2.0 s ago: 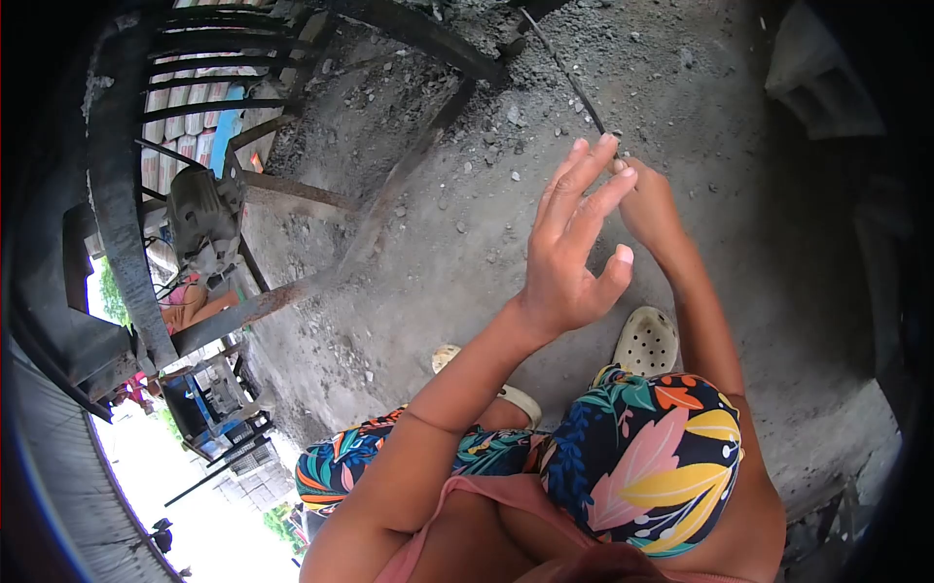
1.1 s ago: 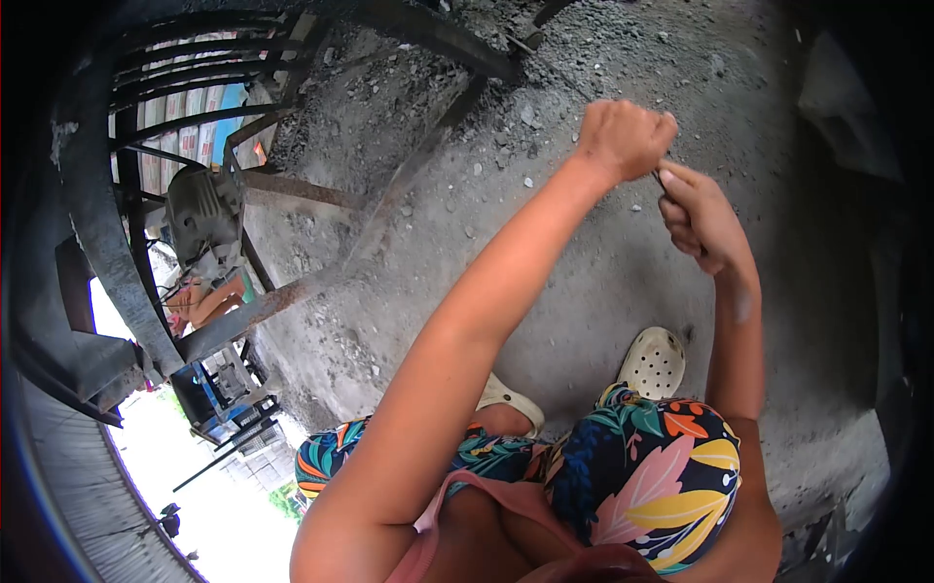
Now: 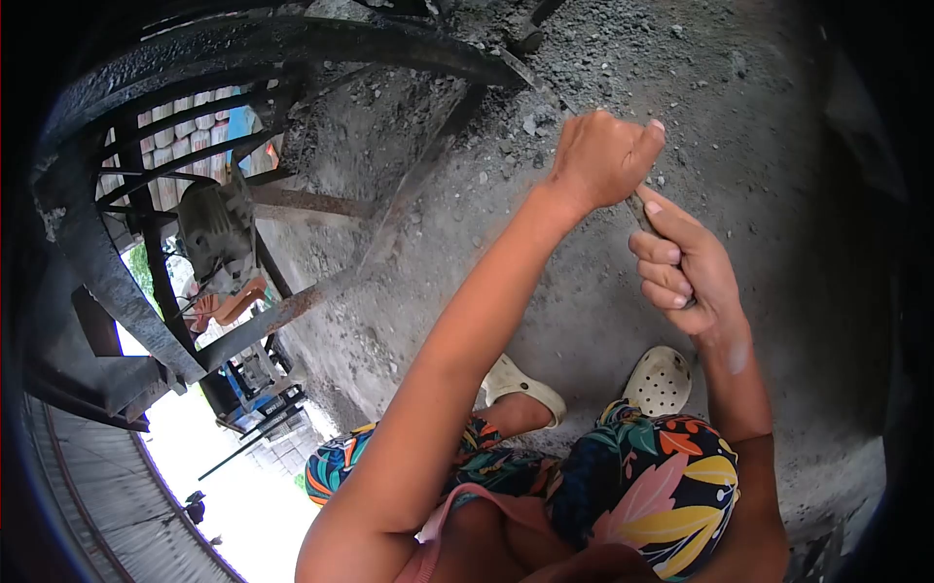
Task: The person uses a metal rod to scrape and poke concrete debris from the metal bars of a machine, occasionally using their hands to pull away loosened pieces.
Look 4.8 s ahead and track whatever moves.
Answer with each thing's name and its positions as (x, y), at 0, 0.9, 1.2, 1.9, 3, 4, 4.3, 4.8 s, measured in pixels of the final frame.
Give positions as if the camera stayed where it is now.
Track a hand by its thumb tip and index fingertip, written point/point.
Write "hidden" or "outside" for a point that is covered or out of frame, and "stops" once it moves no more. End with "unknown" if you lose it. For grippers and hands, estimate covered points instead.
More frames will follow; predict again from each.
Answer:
long flat metal rod: (593, 146) (600, 118) (568, 134) (568, 157) (578, 141) (589, 158) (585, 128) (554, 105)
left hand: (657, 124)/(625, 160) (652, 88)/(627, 119) (608, 87)/(616, 123) (631, 174)/(624, 198) (637, 116)/(620, 168) (654, 171)/(645, 218) (646, 138)/(643, 189) (588, 65)/(601, 114)
right hand: (651, 204)/(624, 184) (650, 147)/(669, 173) (610, 181)/(589, 179) (607, 222)/(592, 221) (615, 190)/(594, 158) (636, 230)/(613, 221) (636, 204)/(607, 192) (589, 130)/(560, 117)

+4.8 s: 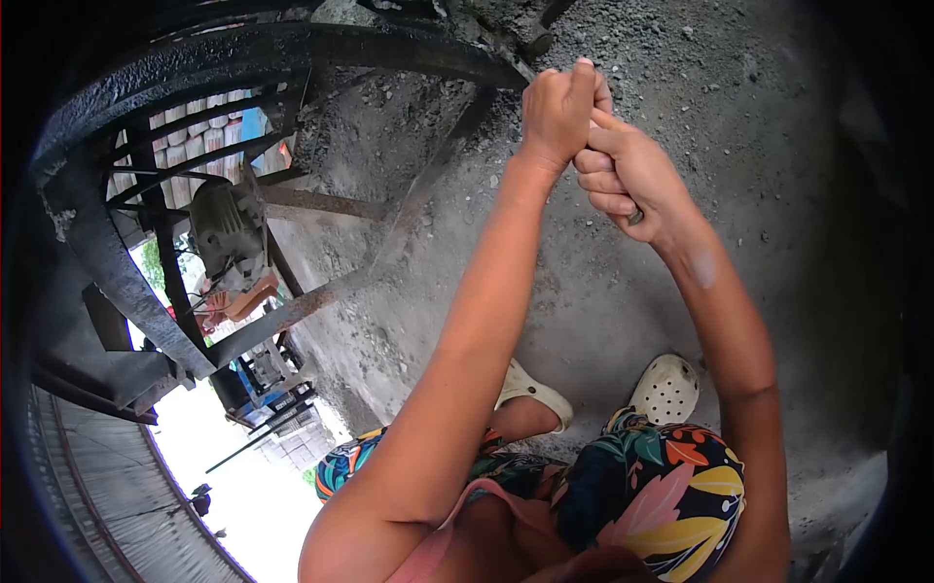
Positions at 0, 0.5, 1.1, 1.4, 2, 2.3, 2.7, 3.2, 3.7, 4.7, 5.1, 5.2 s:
long flat metal rod: (562, 109) (563, 109) (571, 101) (578, 99) (584, 125) (568, 109) (574, 105) (574, 100) (555, 95) (557, 44) (619, 144) (614, 127)
left hand: (595, 68)/(610, 118) (626, 128)/(637, 168) (615, 231)/(613, 175) (615, 222)/(615, 163) (625, 218)/(622, 161) (611, 180)/(595, 129) (617, 210)/(589, 141) (605, 189)/(578, 133) (585, 201)/(568, 128) (601, 202)/(584, 136) (610, 167)/(626, 137) (625, 172)/(646, 152)
right hand: (597, 135)/(567, 121) (626, 188)/(597, 180) (606, 148)/(588, 114) (618, 167)/(596, 128) (639, 179)/(614, 148) (614, 152)/(602, 120) (608, 154)/(593, 119) (598, 129)/(582, 95) (578, 138)/(568, 107) (600, 97)/(588, 62) (636, 224)/(629, 195) (640, 216)/(631, 188)

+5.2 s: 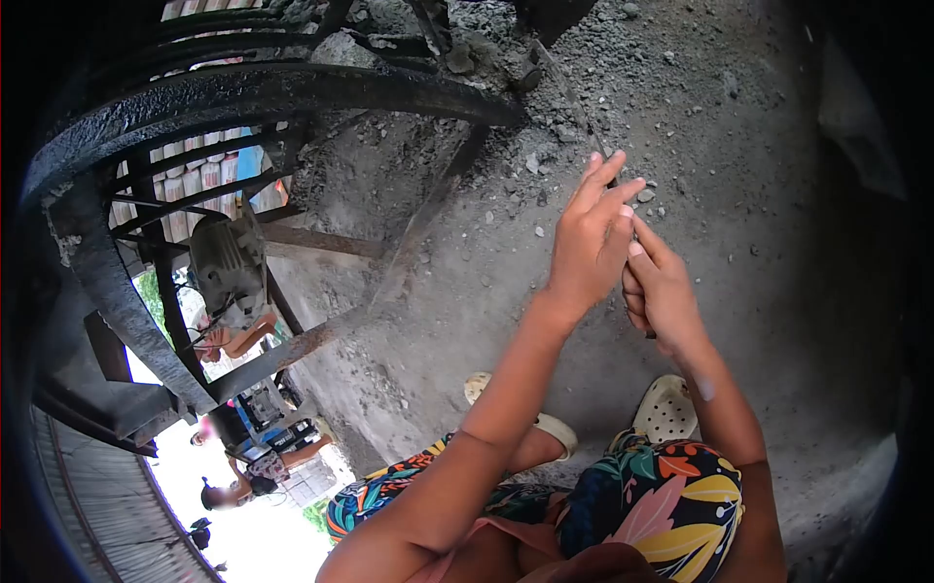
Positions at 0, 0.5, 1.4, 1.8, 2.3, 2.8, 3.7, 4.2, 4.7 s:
long flat metal rod: (604, 160) (590, 133) (573, 160) (597, 136) (580, 125) (592, 181) (600, 137) (620, 129) (605, 223)
left hand: (617, 204)/(635, 182) (593, 210)/(599, 165) (580, 241)/(598, 206) (562, 238)/(591, 217) (562, 255)/(579, 215) (555, 271)/(549, 208) (603, 273)/(598, 198) (578, 416)/(625, 359) (602, 380)/(634, 363)
right hand: (632, 245)/(623, 217) (628, 182)/(618, 146) (624, 207)/(609, 176) (623, 190)/(613, 156) (609, 174)/(598, 141) (607, 244)/(602, 200) (648, 208)/(643, 194) (625, 225)/(629, 219) (652, 288)/(657, 305)

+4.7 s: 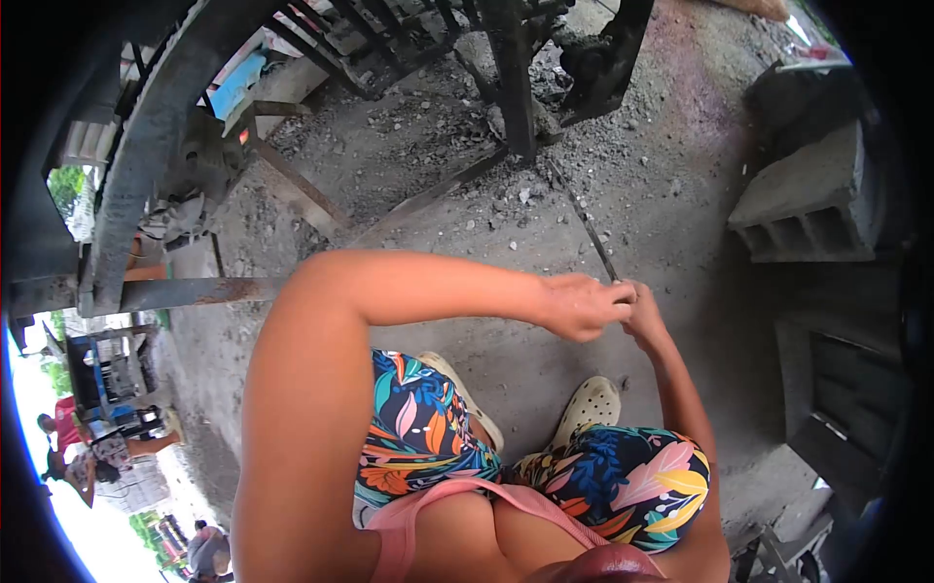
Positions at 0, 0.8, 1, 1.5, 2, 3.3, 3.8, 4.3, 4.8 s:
long flat metal rod: (593, 238) (591, 147) (576, 122) (657, 88) (745, 28) (750, 138) (620, 123) (757, 201) (517, 116)
left hand: (596, 328)/(619, 315) (607, 447)/(633, 436) (594, 426)/(619, 420) (578, 390)/(599, 382) (534, 308)/(543, 300) (794, 206)/(797, 195) (673, 242)/(682, 227) (572, 210)/(581, 208) (471, 213)/(489, 217)
right hand: (616, 284)/(616, 299) (628, 168)/(639, 200) (607, 150)/(617, 186) (680, 161)/(688, 193) (745, 72)/(730, 99) (722, 141)/(706, 148) (643, 188)/(636, 216) (681, 170)/(669, 214) (451, 195)/(465, 220)

